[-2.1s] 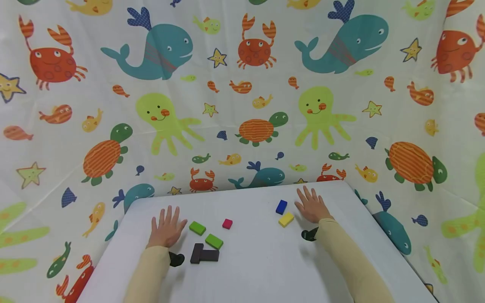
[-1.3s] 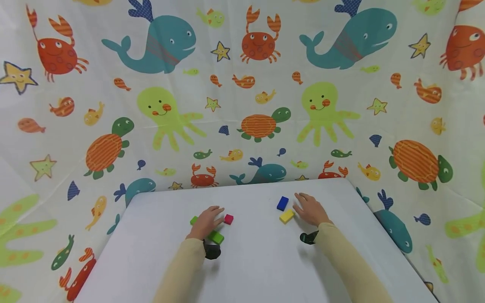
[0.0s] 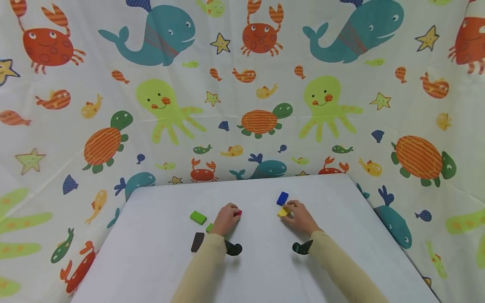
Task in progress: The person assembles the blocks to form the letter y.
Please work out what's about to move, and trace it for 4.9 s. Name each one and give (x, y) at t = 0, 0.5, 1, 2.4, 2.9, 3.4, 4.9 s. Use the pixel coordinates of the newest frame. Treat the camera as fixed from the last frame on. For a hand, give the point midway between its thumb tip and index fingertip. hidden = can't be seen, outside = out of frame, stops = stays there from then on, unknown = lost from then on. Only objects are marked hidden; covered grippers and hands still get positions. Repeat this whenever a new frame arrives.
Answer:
small red block: (238, 213) (255, 220) (261, 220) stops
yellow block: (284, 211) (281, 209) (281, 211) (270, 213) stops
left hand: (236, 216) (252, 223) (259, 223) stops
right hand: (279, 214) (276, 209) (276, 212) (264, 215) (264, 214) (264, 214) (273, 199)

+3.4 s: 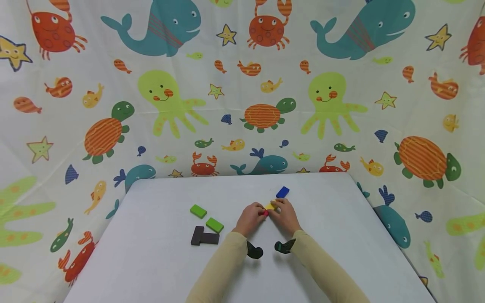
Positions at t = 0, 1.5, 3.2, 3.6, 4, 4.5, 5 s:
right hand: (266, 208) (275, 193) (281, 197) stops

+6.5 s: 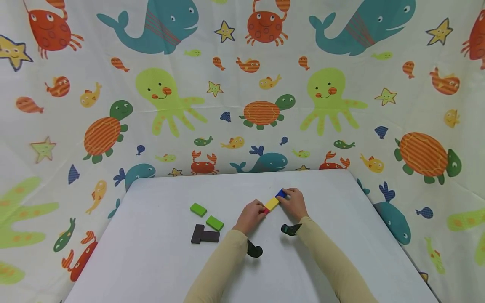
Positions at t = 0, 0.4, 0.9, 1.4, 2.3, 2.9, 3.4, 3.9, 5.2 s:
green block: (199, 210) (199, 210) (199, 210) (199, 210) (200, 211) (202, 209) (206, 205) (215, 202) (250, 201)
left hand: (263, 215) (263, 215) (263, 215) (262, 214) (198, 214) (198, 212) (203, 208) (213, 205) (248, 203)
right hand: (277, 194) (277, 194) (277, 195) (277, 194) (262, 211) stops

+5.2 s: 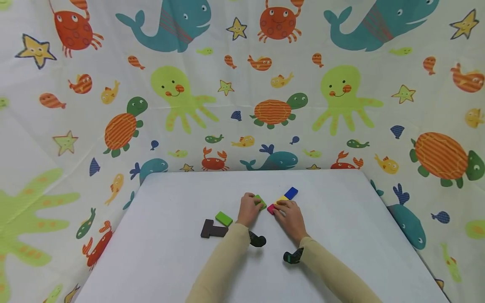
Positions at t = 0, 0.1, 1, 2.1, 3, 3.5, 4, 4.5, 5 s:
left hand: (258, 204) (259, 204) (262, 202) (263, 203) (261, 201) (260, 201) (239, 199) (214, 214) (217, 218)

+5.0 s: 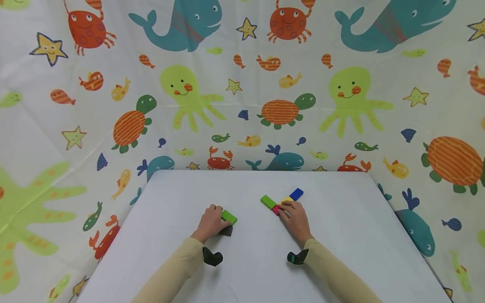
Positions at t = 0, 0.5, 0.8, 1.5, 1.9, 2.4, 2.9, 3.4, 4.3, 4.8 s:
green block: (229, 217) (231, 216) (239, 210) (256, 198) (254, 195) (255, 193) (258, 190) stops
left hand: (222, 218) (227, 218) (234, 212) (252, 199) (249, 196) (250, 194) (255, 192) stops

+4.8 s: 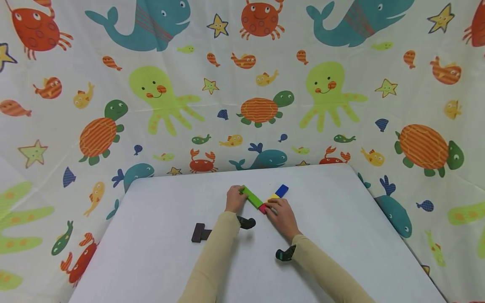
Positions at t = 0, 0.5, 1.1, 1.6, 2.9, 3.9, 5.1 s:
left hand: (241, 191) (241, 192) (241, 193) (241, 193) (241, 193) (241, 193) (222, 209)

